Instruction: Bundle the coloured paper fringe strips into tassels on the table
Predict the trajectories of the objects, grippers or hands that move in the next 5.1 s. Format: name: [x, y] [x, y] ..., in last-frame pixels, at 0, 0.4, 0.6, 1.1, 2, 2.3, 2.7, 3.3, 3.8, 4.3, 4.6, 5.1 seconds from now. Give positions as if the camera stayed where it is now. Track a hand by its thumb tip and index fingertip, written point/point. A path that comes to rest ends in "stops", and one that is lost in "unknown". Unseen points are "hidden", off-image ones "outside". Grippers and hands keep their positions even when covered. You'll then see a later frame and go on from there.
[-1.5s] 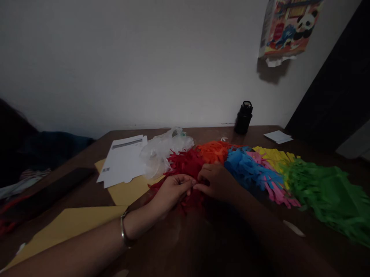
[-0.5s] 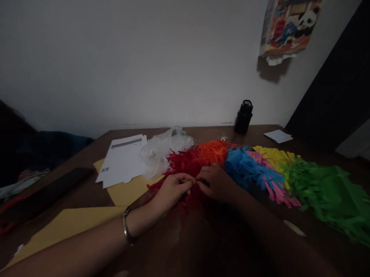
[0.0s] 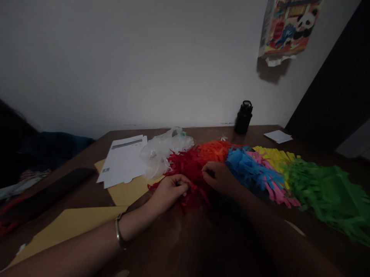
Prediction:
left hand: [189, 187]/[191, 186] [185, 191]/[188, 188] [185, 191]/[189, 189] [192, 185]/[191, 186] [199, 185]/[195, 193] [199, 187]/[196, 195] [199, 187]/[194, 193] [197, 186]/[192, 195] [196, 188]/[195, 194] stops
right hand: [205, 174]/[203, 178] [207, 169]/[206, 174] [207, 169]/[205, 173] [206, 170]/[196, 171] [203, 183]/[199, 185] [201, 185]/[198, 187] stops

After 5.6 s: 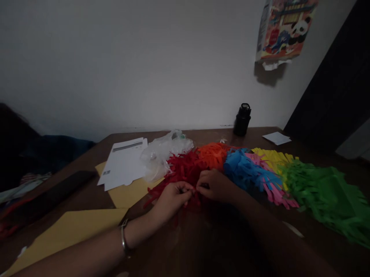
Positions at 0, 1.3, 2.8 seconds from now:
red paper fringe sheet: [187, 175] [193, 175] [207, 166]
left hand: [193, 194]/[195, 194] [192, 176]/[188, 175] [168, 172]/[165, 180]
right hand: [199, 189]/[197, 191] [205, 173]/[204, 176] [249, 144]/[243, 142]

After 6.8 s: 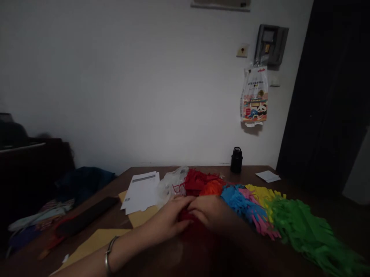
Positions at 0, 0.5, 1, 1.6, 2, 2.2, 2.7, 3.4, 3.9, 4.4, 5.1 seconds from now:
red paper fringe sheet: [192, 225] [169, 268] outside outside [162, 257] outside outside outside outside outside outside
large yellow envelope: [92, 248] [92, 248] [92, 248] [92, 248] [92, 248] [92, 248] [92, 248] outside outside stops
left hand: [186, 223]/[198, 208] outside/[174, 241] outside/[168, 267] [154, 275]/[157, 268] [112, 249]/[131, 230] outside/[135, 272] outside [122, 276]/[131, 267] outside outside outside
right hand: [194, 212]/[187, 213] [184, 241]/[186, 248] outside outside/[190, 276] [203, 273]/[191, 256] outside outside outside outside outside outside

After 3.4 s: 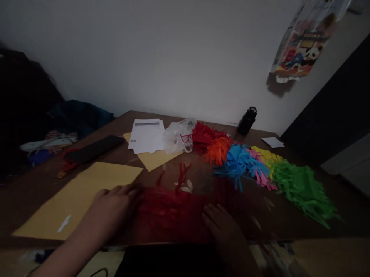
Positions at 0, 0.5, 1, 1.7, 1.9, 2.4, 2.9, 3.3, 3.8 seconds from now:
large yellow envelope: [81, 200] [59, 204] stops
left hand: [139, 198]/[145, 193] [178, 230]/[183, 239] [173, 232]/[179, 239] [172, 229]/[177, 238] [171, 229]/[176, 239] [181, 232]/[185, 235] [177, 213]/[178, 225] [176, 201]/[179, 205] [178, 198]/[180, 201]
right hand: [217, 224]/[202, 216] [216, 225]/[203, 215] [197, 229]/[192, 233] [193, 231]/[189, 236] [195, 231]/[190, 236] [194, 224]/[191, 235] [209, 212]/[205, 217] [202, 211]/[200, 202] [201, 217]/[196, 219]

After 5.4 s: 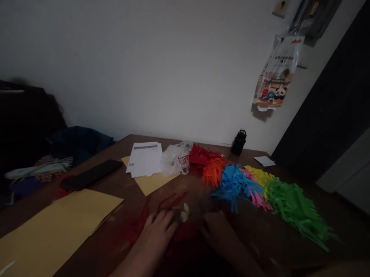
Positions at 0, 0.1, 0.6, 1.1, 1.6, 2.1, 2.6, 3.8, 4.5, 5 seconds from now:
red paper fringe sheet: [188, 232] [190, 234] [189, 233] [186, 232] [186, 232] [184, 227] [186, 229] [192, 222] [214, 221] [217, 224]
left hand: [171, 231]/[178, 229] [178, 235]/[181, 235] [183, 228]/[185, 231] [174, 235]/[174, 245] [171, 229]/[175, 228] [184, 234]/[178, 242] [180, 234]/[173, 247] [183, 254]/[190, 243] [178, 232]/[185, 226] [201, 253]/[208, 233]
right hand: [204, 227]/[202, 228] [205, 226]/[203, 228] [192, 233]/[193, 232] [197, 234]/[199, 237] [198, 229]/[197, 229] [184, 235]/[188, 240] [196, 238]/[199, 241] [208, 203]/[203, 207] [289, 224]/[272, 216] [298, 215]/[288, 207]

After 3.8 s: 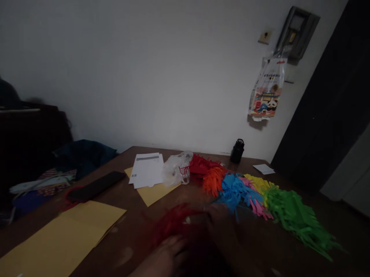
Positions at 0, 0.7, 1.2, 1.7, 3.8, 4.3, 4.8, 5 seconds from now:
red paper fringe sheet: [194, 233] [215, 229] [218, 234] [202, 229] [190, 206] stops
left hand: [185, 267]/[192, 256] [180, 240]/[187, 235] [202, 264]/[210, 243] [213, 255]/[215, 262] [185, 172]/[183, 172] [184, 180]/[185, 186] [183, 207]/[186, 209] [184, 211]/[186, 215]
right hand: [208, 212]/[204, 216] [281, 226]/[267, 220] [290, 218]/[281, 211] [241, 271]/[228, 259] unknown

